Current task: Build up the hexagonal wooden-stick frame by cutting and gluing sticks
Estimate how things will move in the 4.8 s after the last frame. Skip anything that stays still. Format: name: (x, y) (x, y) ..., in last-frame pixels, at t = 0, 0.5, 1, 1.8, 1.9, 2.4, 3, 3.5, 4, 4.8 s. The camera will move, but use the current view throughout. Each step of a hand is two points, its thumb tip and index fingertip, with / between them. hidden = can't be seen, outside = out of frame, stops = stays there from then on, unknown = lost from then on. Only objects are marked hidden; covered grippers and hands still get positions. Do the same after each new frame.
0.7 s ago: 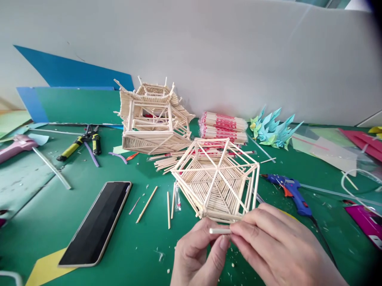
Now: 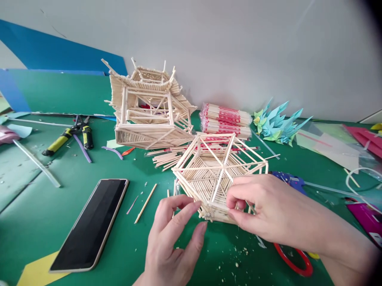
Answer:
short wooden stick: (219, 207) (228, 206) (231, 209) (229, 214) (229, 213) (229, 214) (234, 214) (234, 216) (245, 216) hidden
left hand: (197, 222)/(203, 207) (205, 211)/(205, 194) (205, 211)/(206, 194) (203, 211)/(209, 198) (202, 210)/(209, 198) (202, 211)/(209, 199) (217, 213)/(225, 213) (219, 212)/(227, 216) (231, 215)/(239, 214) (248, 231)/(253, 217)
right hand: (239, 208)/(242, 220) (239, 207)/(241, 215) (250, 212)/(248, 220) (239, 213)/(246, 225) (240, 213)/(249, 225) (244, 214)/(254, 227) (245, 216)/(256, 226) (242, 219)/(256, 228) (276, 192)/(263, 189) (265, 219)/(263, 212)

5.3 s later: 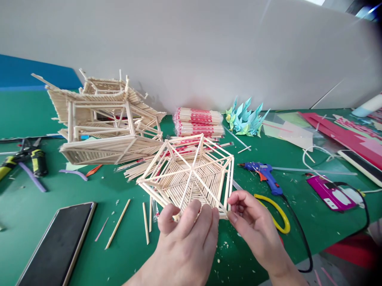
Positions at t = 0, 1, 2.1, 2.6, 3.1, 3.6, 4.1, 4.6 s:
left hand: (210, 232)/(218, 215) (217, 237)/(222, 230) (219, 215)/(227, 234) (219, 217)/(225, 231) (209, 229)/(216, 223) (216, 230)/(223, 216) (219, 229)/(223, 215) (220, 228)/(223, 216)
right hand: (227, 208)/(229, 206) (225, 212)/(229, 205) (234, 204)/(230, 197) (229, 201)/(227, 192) (243, 197)/(239, 209) (235, 214)/(223, 212) (234, 214)/(224, 209) (234, 214)/(224, 213)

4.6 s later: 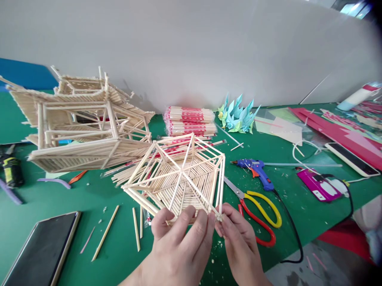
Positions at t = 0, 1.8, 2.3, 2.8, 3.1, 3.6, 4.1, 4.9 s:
hexagonal wooden-stick frame: (178, 176) (179, 181) (180, 182) (181, 182) (181, 184) (178, 183) stops
right hand: (224, 216)/(215, 215) (233, 212)/(223, 207) (210, 226)/(202, 213) (204, 223)/(195, 218) (197, 228)/(183, 223) (179, 223)/(187, 237) (180, 219)/(189, 235) (176, 219)/(188, 234)

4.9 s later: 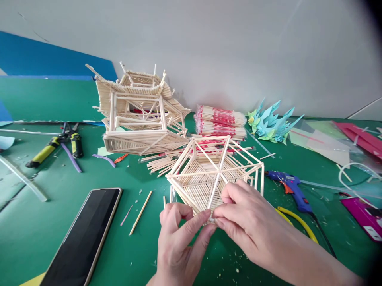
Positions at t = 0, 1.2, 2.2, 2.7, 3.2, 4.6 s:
hexagonal wooden-stick frame: (216, 178) (217, 180) (224, 183) (227, 181) (222, 180) (225, 181)
left hand: (208, 223)/(209, 211) (206, 226)/(208, 207) (217, 221)/(225, 219) (259, 252)/(260, 228) (259, 254)/(258, 231) (252, 243)/(255, 223)
right hand: (220, 216)/(233, 234) (234, 207)/(227, 215) (270, 220)/(263, 213) (267, 220)/(262, 234) (258, 217)/(258, 237) (267, 222)/(259, 235)

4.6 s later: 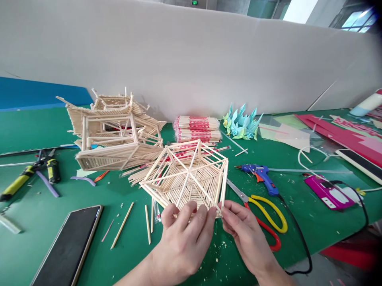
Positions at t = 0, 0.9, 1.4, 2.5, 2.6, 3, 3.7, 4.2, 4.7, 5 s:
hexagonal wooden-stick frame: (187, 180) (189, 183) (189, 179) (190, 179) (190, 181) (189, 191) (190, 196) (186, 204) (186, 200) (185, 200)
scissors with red and yellow handles: (255, 210) (255, 210) (255, 210) (255, 210) (255, 210) (255, 210) (255, 210) (255, 210) (259, 211) (254, 196)
left hand: (208, 227)/(215, 211) (170, 223)/(178, 210) (186, 211)/(184, 223) (187, 224)/(191, 209) (180, 218)/(187, 200) (150, 243)/(159, 233) (154, 238)/(163, 216) (132, 229)/(145, 210) (131, 231)/(143, 214) (133, 229)/(145, 212)
right hand: (222, 207)/(219, 220) (222, 211)/(216, 219) (220, 210)/(222, 226) (224, 206)/(214, 217) (227, 207)/(214, 210) (234, 210)/(236, 196) (232, 166)/(218, 166) (240, 186)/(231, 177) (263, 218)/(257, 205) (256, 199)/(253, 188)

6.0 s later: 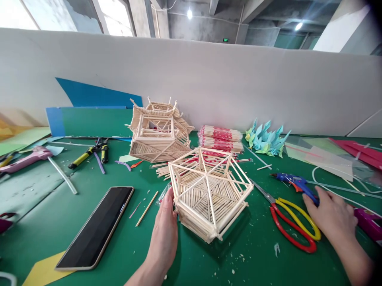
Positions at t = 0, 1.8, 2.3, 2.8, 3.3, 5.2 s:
hexagonal wooden-stick frame: (208, 193) (221, 198) (221, 198) (221, 198) (221, 198) (223, 210)
thin wooden stick: (147, 208) (152, 203) (145, 201) (154, 206) (160, 209) (161, 208)
left hand: (168, 193)/(175, 185) (150, 208)/(146, 216) (143, 211)/(140, 216) (152, 210)/(156, 202) (164, 209)/(165, 200) unknown
right hand: (303, 189)/(312, 184) (274, 241)/(276, 235) (286, 240)/(285, 232) (277, 240)/(277, 232) (283, 221)/(281, 215) (227, 166)/(226, 162)

